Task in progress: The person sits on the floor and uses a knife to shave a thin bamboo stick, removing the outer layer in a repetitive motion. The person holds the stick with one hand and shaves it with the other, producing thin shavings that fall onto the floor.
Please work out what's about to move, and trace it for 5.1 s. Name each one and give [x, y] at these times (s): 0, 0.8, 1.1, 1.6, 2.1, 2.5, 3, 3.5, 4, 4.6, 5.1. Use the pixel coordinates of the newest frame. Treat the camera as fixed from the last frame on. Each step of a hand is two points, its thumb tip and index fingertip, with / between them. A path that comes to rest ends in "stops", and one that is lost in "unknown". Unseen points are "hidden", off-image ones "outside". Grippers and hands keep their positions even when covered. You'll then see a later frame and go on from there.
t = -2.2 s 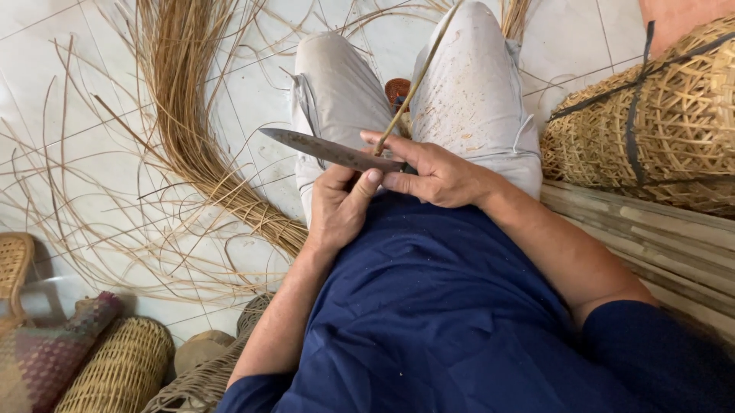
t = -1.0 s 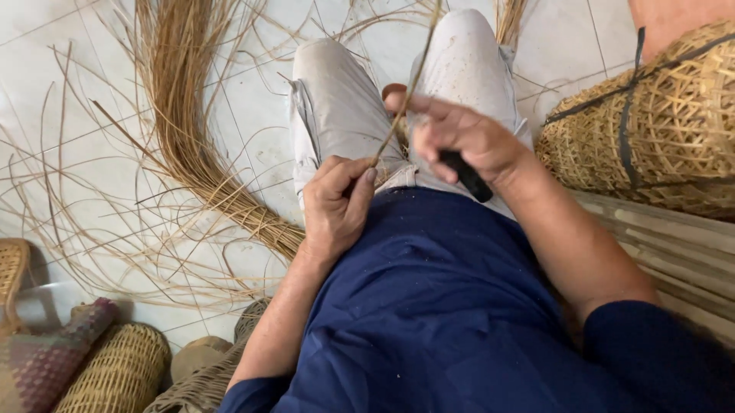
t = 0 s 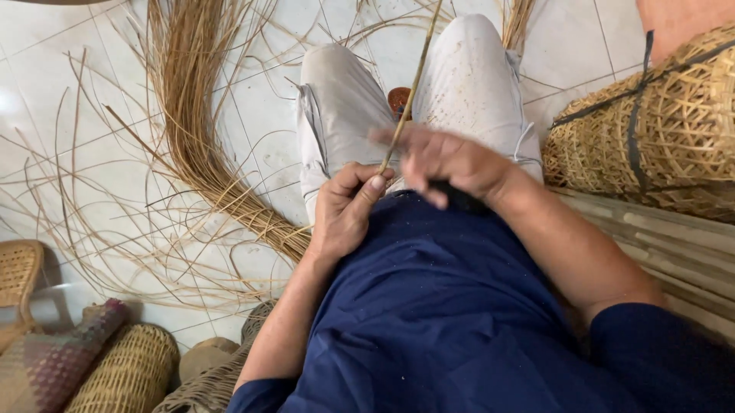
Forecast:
knife with black handle: [396, 158] [431, 142] [399, 150] [416, 115] [375, 169] [406, 122] [366, 173] [404, 128] [370, 158] [362, 166] [360, 169]
thin bamboo stick: [411, 98] [417, 103] [419, 101] [416, 102] [409, 109] [405, 111] [409, 107] [404, 110] [408, 106] [408, 109] [405, 112]
left hand: [381, 175]/[389, 171] [372, 179]/[384, 182] [376, 176]/[387, 175] [370, 176]/[381, 179] [369, 175]/[380, 184] [382, 175]/[384, 174] [374, 170]/[383, 174] [383, 180]/[395, 177] [376, 171]/[390, 174] stops
right hand: [412, 166]/[372, 137] [418, 147]/[420, 166] [413, 166]/[412, 171] [428, 138]/[399, 103] [407, 188]/[375, 156] [416, 141]/[391, 119] [392, 191]/[361, 153] [416, 149]/[388, 113] [394, 179]/[369, 127] [392, 187]/[369, 130] [387, 191]/[361, 136]

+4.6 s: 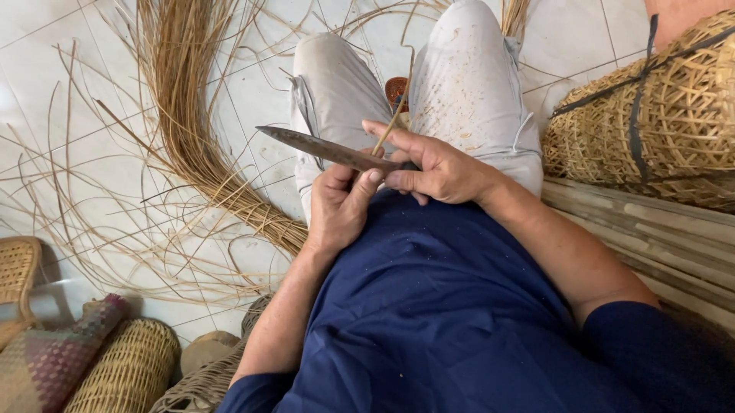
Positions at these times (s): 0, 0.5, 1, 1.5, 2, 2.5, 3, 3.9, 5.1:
knife with black handle: [356, 159] [354, 162] [352, 160] [352, 169] [352, 165] [352, 167] [351, 166] [350, 166] [406, 129]
thin bamboo stick: [403, 100] [399, 103] [391, 108] [398, 108] [392, 105] [401, 105] [394, 105] [374, 114] [399, 113]
left hand: [380, 164]/[385, 166] [381, 167]/[386, 164] [379, 167]/[385, 165] [380, 172]/[387, 173] [371, 177]/[374, 174] [380, 177]/[382, 164] [374, 180]/[373, 143] [372, 177]/[387, 159] [359, 163]/[376, 174]
right hand: [387, 181]/[364, 122] [382, 185]/[354, 128] [384, 182]/[355, 133] [379, 186]/[347, 149] [376, 185]/[346, 137] [380, 185]/[350, 139] [377, 185]/[353, 137] [378, 186]/[355, 132] [415, 148]/[381, 110]

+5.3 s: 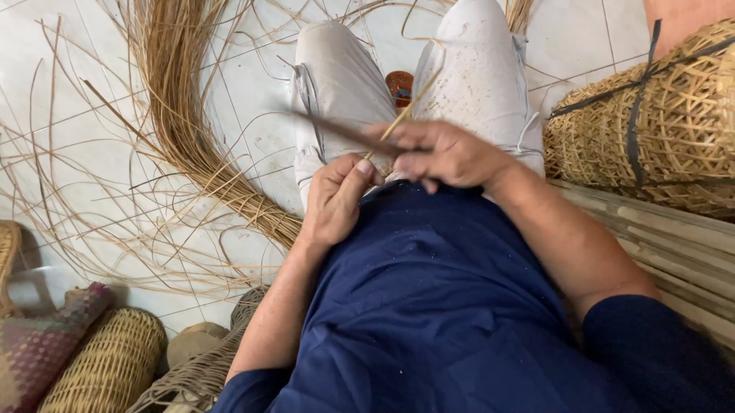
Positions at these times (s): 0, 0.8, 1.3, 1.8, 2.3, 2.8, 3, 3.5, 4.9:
knife with black handle: [377, 143] [390, 133] [437, 131] [386, 142] [356, 214] [370, 181] [462, 145] [412, 116] [400, 152]
thin bamboo stick: [408, 109] [406, 105] [414, 114] [424, 121] [408, 177] [387, 159] [362, 60] [394, 133] [407, 106]
left hand: [368, 157]/[385, 176] [379, 159]/[396, 161] [385, 171]/[394, 178] [389, 193]/[394, 169] [413, 161]/[448, 141] [383, 159]/[348, 160] [296, 70]/[260, 82] [366, 156]/[361, 170] [383, 162]/[393, 178]
right hand: [407, 166]/[373, 132] [408, 154]/[371, 130] [421, 125]/[390, 110] [412, 149]/[391, 149] [384, 205]/[384, 229] [396, 185]/[384, 208] [471, 132]/[423, 138] [431, 150]/[403, 99] [423, 180]/[388, 125]

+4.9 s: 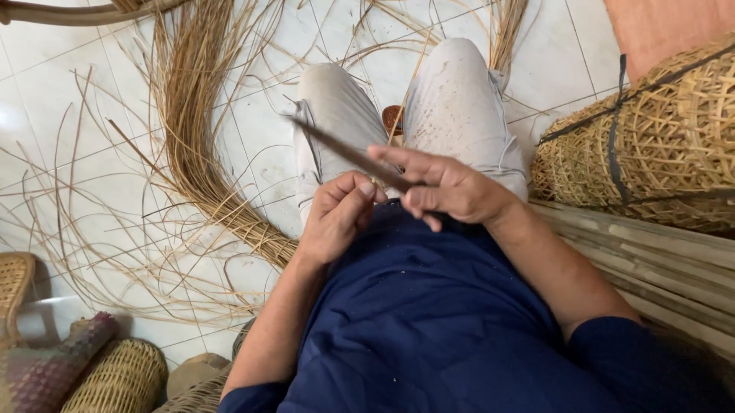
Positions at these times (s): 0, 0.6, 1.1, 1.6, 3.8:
knife with black handle: [385, 174] [374, 185] [405, 178] [410, 150] [668, 127]
thin bamboo stick: [390, 135] [384, 172] [373, 127] [392, 178] outside
left hand: [371, 184]/[381, 199] [376, 181]/[377, 205] [307, 176]/[327, 162] [372, 184]/[382, 175] outside
right hand: [406, 198]/[374, 152] [401, 206]/[369, 170] [393, 190]/[377, 188] [413, 187]/[405, 181] [693, 141]/[725, 99]

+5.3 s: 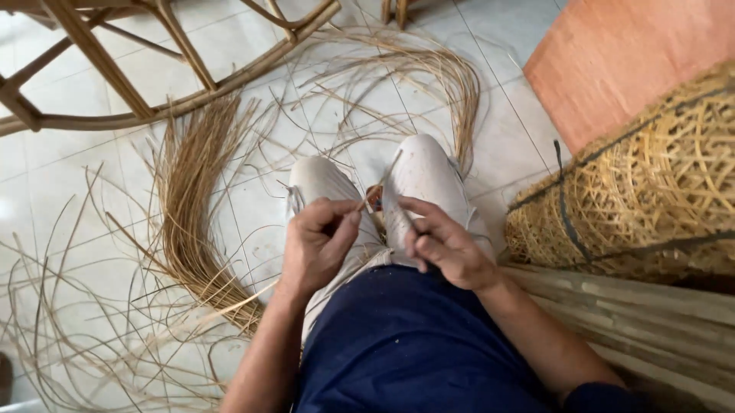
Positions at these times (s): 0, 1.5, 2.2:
knife with black handle: [404, 218] [368, 243] [364, 244]
thin bamboo stick: [365, 203] [300, 300] [290, 321]
left hand: [357, 214]/[361, 203] [385, 253]/[385, 253] [371, 261]/[378, 254]
right hand: [416, 243]/[399, 205] [387, 261]/[369, 216] [380, 267]/[367, 219]

